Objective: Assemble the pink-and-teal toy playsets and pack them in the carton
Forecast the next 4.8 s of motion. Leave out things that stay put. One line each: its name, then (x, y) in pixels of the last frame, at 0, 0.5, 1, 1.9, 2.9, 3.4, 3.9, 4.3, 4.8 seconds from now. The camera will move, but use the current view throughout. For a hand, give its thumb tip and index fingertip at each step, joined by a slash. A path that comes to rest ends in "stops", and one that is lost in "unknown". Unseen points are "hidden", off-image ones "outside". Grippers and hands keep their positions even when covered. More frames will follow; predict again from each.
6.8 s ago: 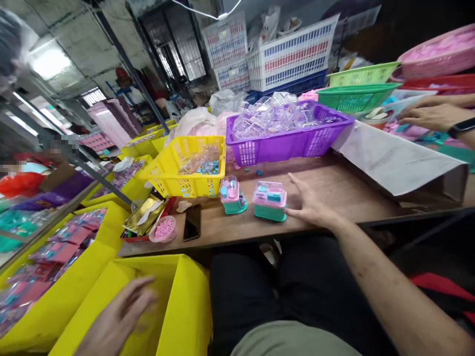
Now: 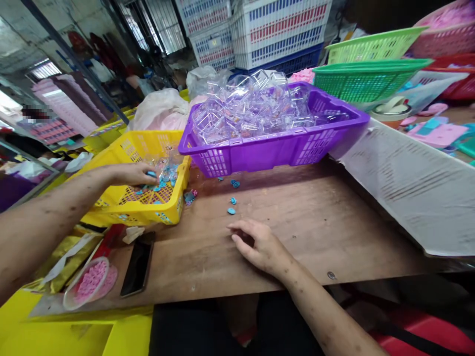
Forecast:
blue plastic disc: hidden hidden (219, 230) hidden (207, 229) (213, 235) (209, 229) stops
small blue plastic knob: hidden hidden (241, 233) (247, 228) (240, 240) (238, 246) (239, 245) (239, 246) (241, 240)
small blue plastic knob: hidden hidden (210, 222) (210, 222) (210, 222) (210, 222) (210, 222) (210, 221) (201, 236)
left hand: (163, 188)/(155, 185) (220, 238)/(225, 235) (220, 258)/(211, 230) (217, 220)/(223, 217) (210, 236)/(217, 225) (209, 237)/(217, 230) (207, 221)/(211, 217) (216, 215)/(220, 213) (210, 230)/(211, 227)
right hand: (236, 236)/(227, 229) (212, 200)/(214, 186) (233, 219)/(223, 212) (245, 232)/(245, 227) (238, 245)/(241, 235) (240, 248)/(235, 246) (242, 247)/(237, 245) (242, 247)/(237, 246) (239, 244)/(241, 237)

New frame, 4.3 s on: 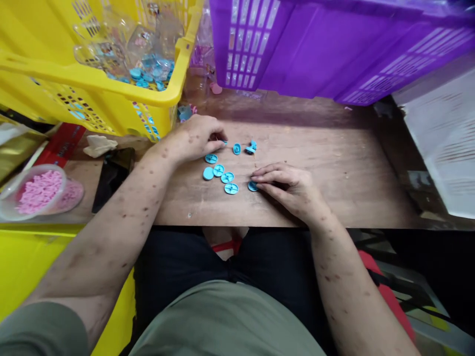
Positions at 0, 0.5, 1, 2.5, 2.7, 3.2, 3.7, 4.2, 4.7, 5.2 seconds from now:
small blue plastic knob: (253, 182) (260, 176) (226, 173) (226, 177) (226, 180) (227, 179) (226, 180) (229, 177) stops
small blue plastic knob: (224, 143) (215, 158) (206, 156) (208, 157) (208, 157) (213, 154) (213, 152) (212, 152) (211, 156) (211, 156)
small blue plastic knob: (237, 148) (237, 148) (237, 148) (237, 148) (237, 148) (237, 148) (237, 148) (237, 148) (241, 160) (253, 184)
left hand: (222, 145)/(226, 144) (216, 160)/(215, 158) (213, 155)/(212, 149) (212, 159)/(213, 152) (213, 162)/(214, 156) (216, 157)/(216, 152) (215, 153)/(215, 149) (213, 157)/(214, 150) (201, 176)/(210, 171) (213, 159)/(213, 160)
right hand: (257, 183)/(252, 181) (260, 179)/(258, 173) (226, 173)/(222, 170) (227, 180)/(224, 181) (224, 185)/(226, 183) (225, 183)/(228, 183) (225, 182)/(227, 183) (233, 152)/(230, 144) (238, 165)/(239, 159) (245, 183)/(252, 178)

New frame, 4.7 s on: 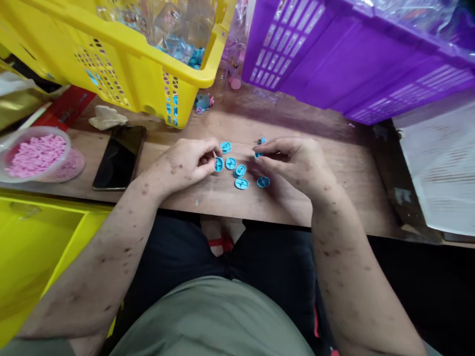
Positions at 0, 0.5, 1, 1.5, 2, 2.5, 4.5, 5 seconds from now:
small blue plastic knob: (258, 154) (264, 179) stops
small blue plastic knob: (262, 149) (262, 149) (261, 148) (247, 130) (217, 160) (218, 169) stops
small blue plastic knob: (263, 141) (263, 141) (263, 141) (263, 141) (263, 141) (263, 141) (229, 163) (230, 162)
left hand: (215, 165)/(224, 162) (232, 149)/(230, 151) (269, 141)/(262, 138) (253, 123)/(256, 124) (222, 155)/(220, 152) (219, 173)/(222, 169) unknown
right hand: (255, 159)/(255, 153) (260, 177)/(263, 174) (256, 180)/(263, 182) (256, 182)/(263, 185) (260, 183)/(262, 181) (272, 149)/(269, 130) (227, 165)/(227, 162) (226, 166)/(228, 161)

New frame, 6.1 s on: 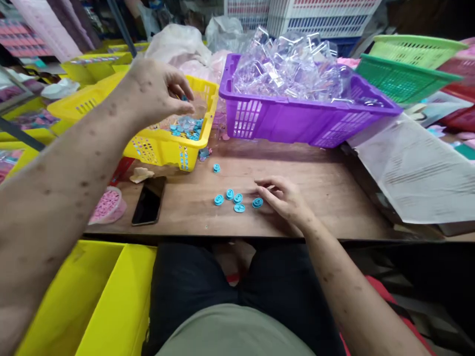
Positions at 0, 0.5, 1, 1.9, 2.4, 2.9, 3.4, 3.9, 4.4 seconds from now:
small blue plastic knob: (184, 99) (243, 202) (245, 204) (241, 206) stops
left hand: (196, 115)/(191, 104) (244, 202)/(244, 199) (246, 208)/(246, 205) (242, 206)/(239, 204) stops
right hand: (258, 188)/(255, 183) (257, 201)/(251, 196) (260, 199)/(251, 194) (261, 194)/(250, 193) stops

